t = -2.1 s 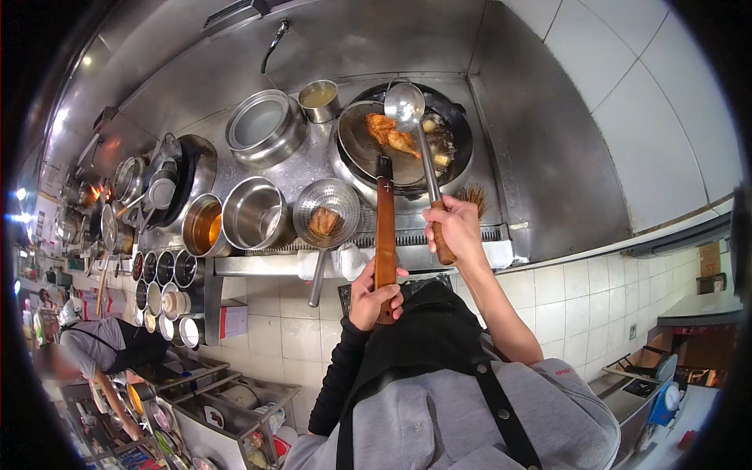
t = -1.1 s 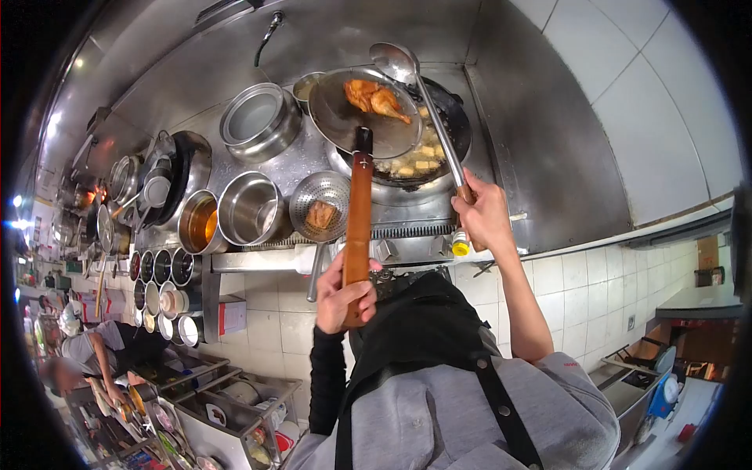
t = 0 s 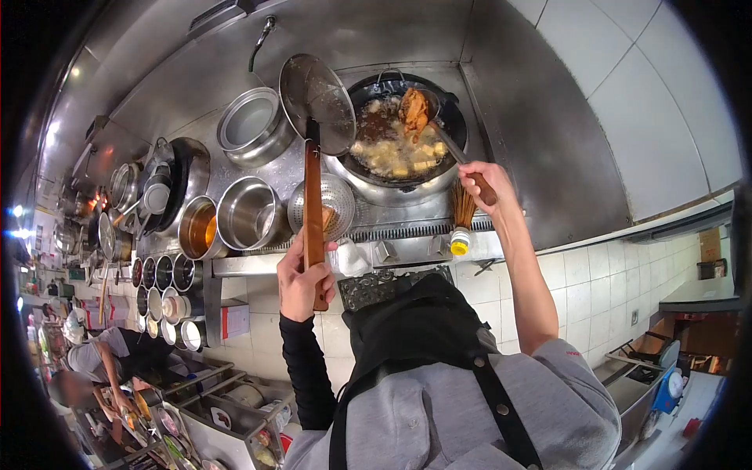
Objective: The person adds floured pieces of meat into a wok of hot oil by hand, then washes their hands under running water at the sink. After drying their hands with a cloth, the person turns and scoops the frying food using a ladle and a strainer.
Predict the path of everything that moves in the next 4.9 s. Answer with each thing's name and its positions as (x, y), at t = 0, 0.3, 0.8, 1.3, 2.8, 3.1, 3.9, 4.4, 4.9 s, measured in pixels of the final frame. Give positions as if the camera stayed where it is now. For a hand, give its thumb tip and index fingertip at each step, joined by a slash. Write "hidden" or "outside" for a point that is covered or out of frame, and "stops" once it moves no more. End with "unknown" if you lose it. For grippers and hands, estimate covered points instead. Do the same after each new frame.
mesh strainer with wooden handle: (313, 135) (310, 137) (299, 143) (301, 122) (343, 144) (331, 146) (308, 135) (308, 136) (313, 141)
long steel ladle: (447, 139) (419, 139) (411, 129) (472, 137) (442, 172) (452, 165) (471, 161) (464, 156) (452, 155)
fried chicken leg: (414, 112) (386, 118) (388, 132) stops
left hand: (325, 269)/(316, 223) (324, 273)/(315, 229) (315, 288)/(306, 243) (317, 288)/(303, 237) (335, 287)/(329, 239) (329, 289)/(320, 243) (320, 283)/(305, 237) (320, 289)/(306, 242) (323, 295)/(311, 246)
right hand: (464, 167)/(467, 171) (438, 156)/(437, 159) (434, 193)/(435, 188) (493, 226)/(499, 200) (467, 236)/(468, 213) (462, 217)/(467, 219) (480, 224)/(483, 216) (472, 209)/(473, 210) (465, 210)/(465, 209)

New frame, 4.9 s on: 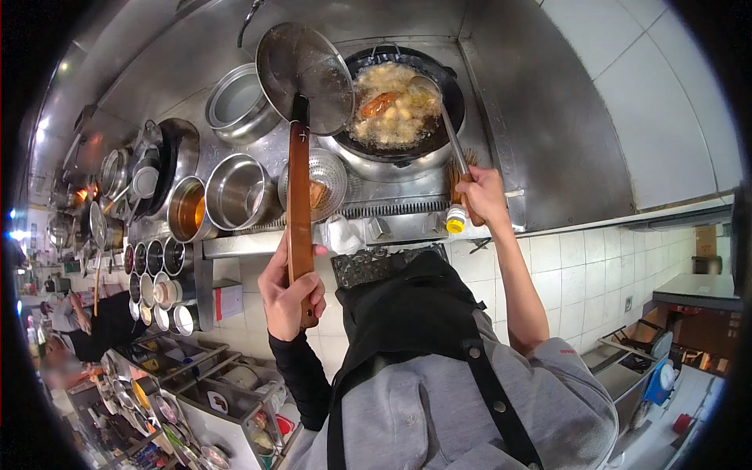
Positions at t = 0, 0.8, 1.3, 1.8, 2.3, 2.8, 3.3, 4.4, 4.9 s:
mesh strainer with wooden handle: (300, 113) (367, 118) (407, 117) (409, 111) (405, 101) (397, 99) (405, 103) (410, 113) (425, 36)
long steel ladle: (450, 129) (486, 121) (497, 126) (501, 129) (501, 127) (494, 134) (492, 136) (505, 133) (504, 71)
left hand: (312, 278)/(298, 226) (343, 266)/(342, 213) (363, 236)/(374, 188) (347, 216)/(363, 172) (351, 206)/(364, 162) (351, 218)/(356, 169) (361, 227)/(365, 176) (386, 215)/(389, 176) (403, 145)/(406, 107)
right hand: (463, 187)/(462, 186) (492, 199)/(501, 177) (498, 201)/(508, 180) (499, 202)/(510, 179) (499, 203)/(510, 182) (499, 211)/(506, 186) (495, 210)/(503, 187) (505, 210)/(514, 188) (513, 144)/(521, 118)

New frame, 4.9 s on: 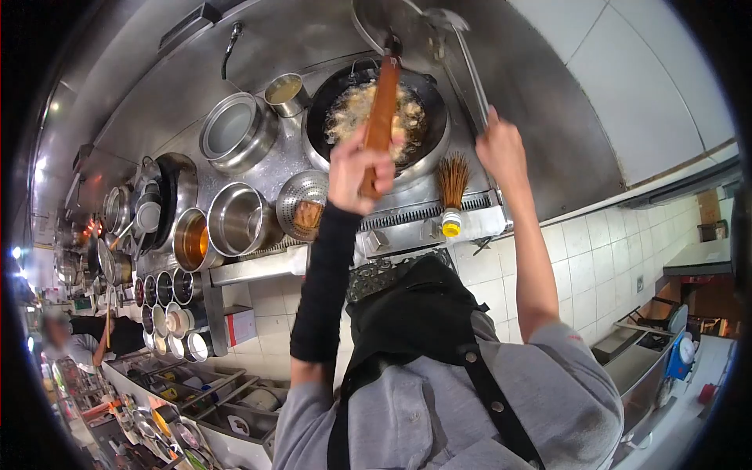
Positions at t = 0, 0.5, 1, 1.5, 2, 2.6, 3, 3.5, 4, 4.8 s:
mesh strainer with wooden handle: (391, 49) (255, 112) (298, 119) (246, 176) (240, 234) (240, 240) stops
long steel ladle: (472, 70) (465, 111) (434, 150) (427, 138) (403, 170) (420, 135) (394, 125) (398, 136) (432, 121) (435, 139)
left hand: (381, 158)/(380, 122) (278, 221)/(262, 185) (321, 246)/(303, 207) (272, 306)/(260, 272) (274, 336)/(268, 314) (269, 310)/(262, 296) (381, 306)/(388, 288) (340, 297)/(336, 277) (322, 296)/(309, 280) (357, 317)/(361, 315)
right hand: (491, 141)/(496, 114) (486, 188)/(491, 162) (451, 202)/(452, 199) (449, 196)/(450, 194) (439, 201)/(439, 201) (456, 209)/(456, 185) (441, 200)/(441, 171) (437, 205)/(436, 179) (460, 209)/(468, 182) (450, 189)/(449, 181)

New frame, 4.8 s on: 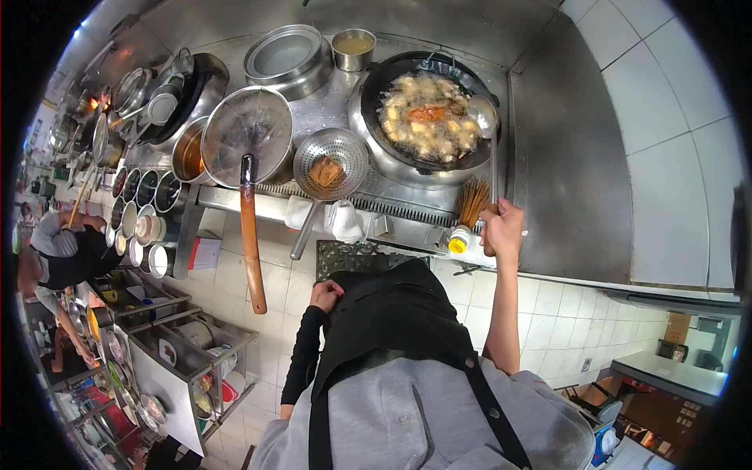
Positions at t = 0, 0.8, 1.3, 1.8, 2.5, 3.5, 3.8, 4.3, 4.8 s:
long steel ladle: (493, 162) (492, 170) (491, 153) (470, 175) (474, 155) (457, 123) (479, 155) (469, 107) (439, 121)
left hand: (334, 292)/(339, 292) (320, 300)/(326, 292) (322, 305)/(325, 299) (329, 320)/(328, 318) (317, 333)/(312, 326) (321, 323)/(320, 324) (330, 331)/(327, 331) (308, 308)/(314, 305) (320, 329)/(326, 327)
right hand: (486, 212)/(487, 204) (490, 215)/(490, 217) (487, 200)/(488, 204) (485, 210)/(482, 210) (471, 207)/(472, 208) (456, 176)/(457, 177) (479, 202)/(479, 204) (472, 146)/(473, 150) (459, 143)/(456, 145)

